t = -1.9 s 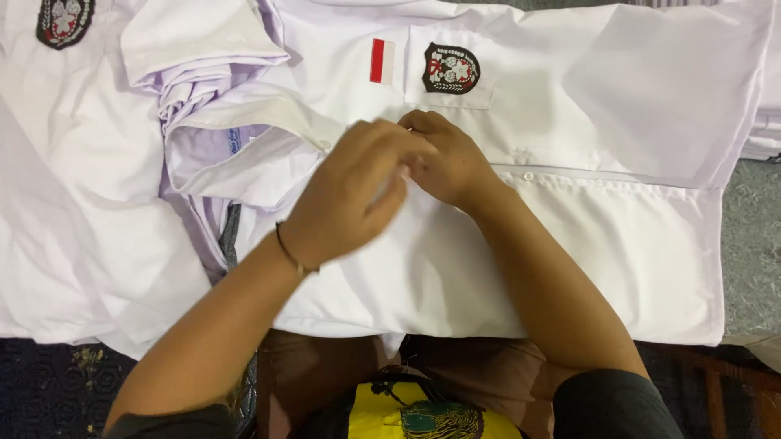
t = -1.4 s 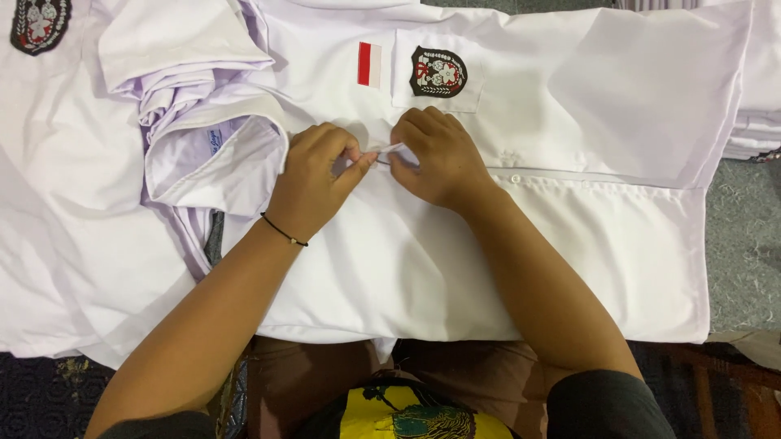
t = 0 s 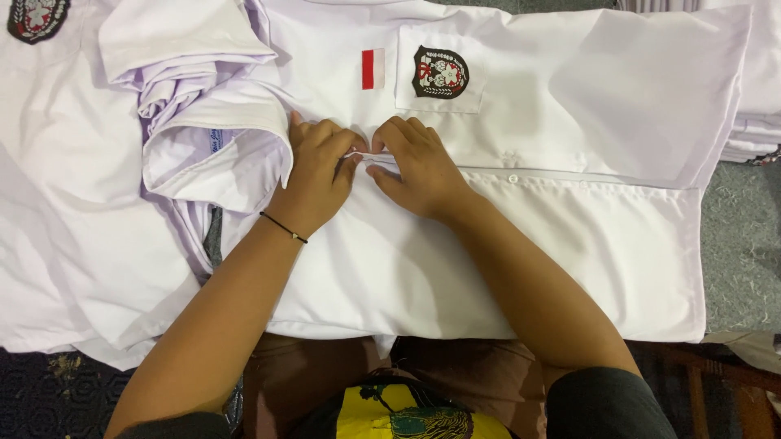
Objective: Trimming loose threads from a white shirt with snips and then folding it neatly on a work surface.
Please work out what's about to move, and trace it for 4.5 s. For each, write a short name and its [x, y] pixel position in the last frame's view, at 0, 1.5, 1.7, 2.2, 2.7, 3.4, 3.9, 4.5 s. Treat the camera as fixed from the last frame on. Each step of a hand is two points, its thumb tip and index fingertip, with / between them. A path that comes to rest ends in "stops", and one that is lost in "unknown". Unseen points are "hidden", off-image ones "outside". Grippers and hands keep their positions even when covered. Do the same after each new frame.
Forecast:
white shirt with flag patch and pocket badge: [470, 154] [473, 155] [473, 154] [474, 156] [475, 155] [479, 155] [491, 143] [458, 184]
left hand: [360, 156]/[363, 153] [363, 155]/[362, 154] [367, 166]/[365, 155] [368, 162]/[367, 157] [367, 154]/[365, 157] [368, 157]/[362, 164] [352, 165]/[352, 168] [346, 150]/[355, 120]
right hand: [375, 169]/[375, 156] [377, 160]/[382, 159] [378, 159]/[383, 159] [374, 159]/[378, 151] [379, 149]/[385, 154] [385, 153]/[387, 161] [415, 162]/[407, 168] [457, 172]/[455, 164]

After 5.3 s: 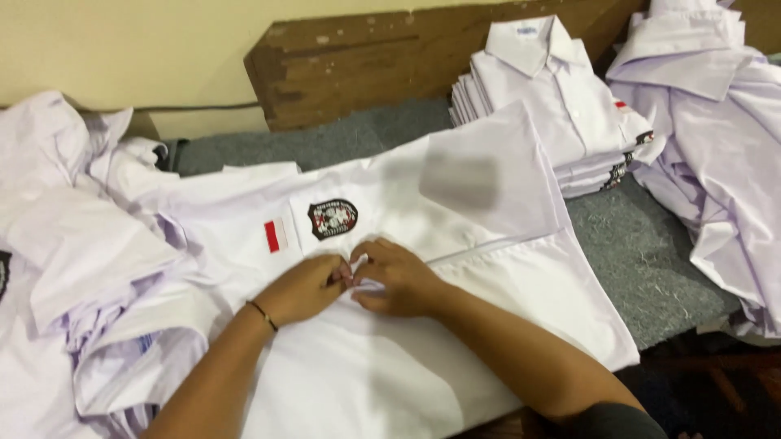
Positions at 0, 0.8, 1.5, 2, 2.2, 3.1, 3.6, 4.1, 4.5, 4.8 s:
left hand: [349, 287]/[344, 281] [350, 289]/[347, 288] [349, 287]/[343, 283] [347, 283]/[347, 279] [348, 283]/[348, 281] [346, 281]/[345, 283] [347, 281]/[350, 274] [346, 292]/[353, 252] [348, 292]/[349, 248] [347, 288]/[348, 270]

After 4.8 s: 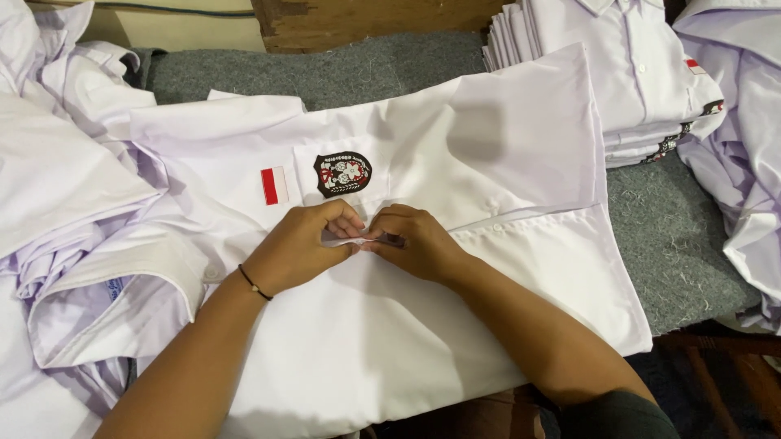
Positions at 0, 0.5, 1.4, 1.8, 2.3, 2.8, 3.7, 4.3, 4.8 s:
left hand: [357, 249]/[358, 230] [354, 246]/[361, 220] [351, 246]/[366, 218] [357, 253]/[365, 221] [357, 252]/[364, 234] [351, 242]/[358, 224] [350, 245]/[349, 249] [353, 243]/[347, 248] [321, 274]/[336, 268]
right hand: [370, 246]/[371, 241] [364, 248]/[366, 239] [367, 246]/[373, 247] [369, 245]/[373, 245] [370, 245]/[368, 242] [368, 241]/[372, 241] [374, 238]/[381, 248] [378, 238]/[380, 251] [395, 252]/[392, 257]

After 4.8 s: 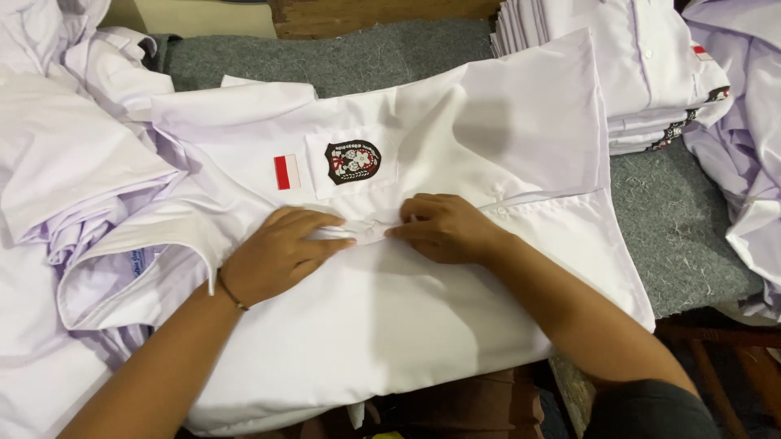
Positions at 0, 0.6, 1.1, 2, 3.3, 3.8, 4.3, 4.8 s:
white shirt with flag patch and pocket badge: [410, 185] [404, 205] [418, 187] [411, 178] stops
left hand: [331, 251]/[345, 246] [271, 235]/[278, 216] [418, 245]/[423, 221] [427, 214]/[423, 212] [429, 222]/[430, 216] [431, 218]/[430, 216] stops
right hand: [402, 231]/[398, 235] [482, 207]/[484, 205] [443, 235]/[448, 229] [437, 225]/[441, 217] [434, 221]/[442, 216] [438, 217]/[446, 220] [442, 214]/[447, 219] [439, 206]/[446, 212]

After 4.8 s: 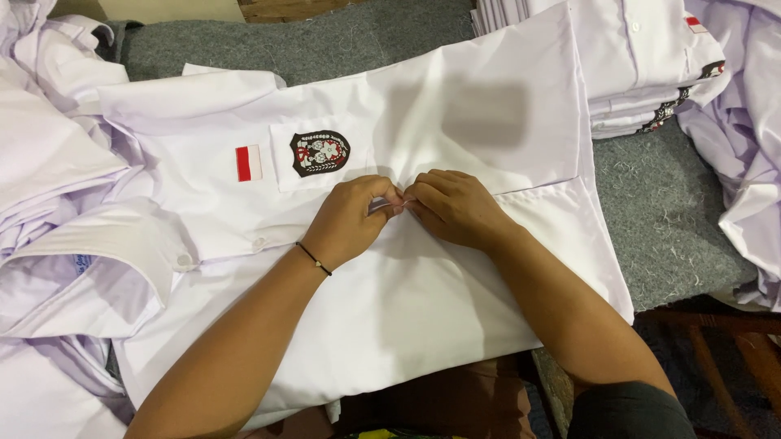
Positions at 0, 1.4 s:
white shirt with flag patch and pocket badge: [381, 169] [378, 205]
left hand: [396, 209]/[396, 208] [232, 270]/[215, 229]
right hand: [409, 199]/[417, 205] [550, 171]/[577, 186]

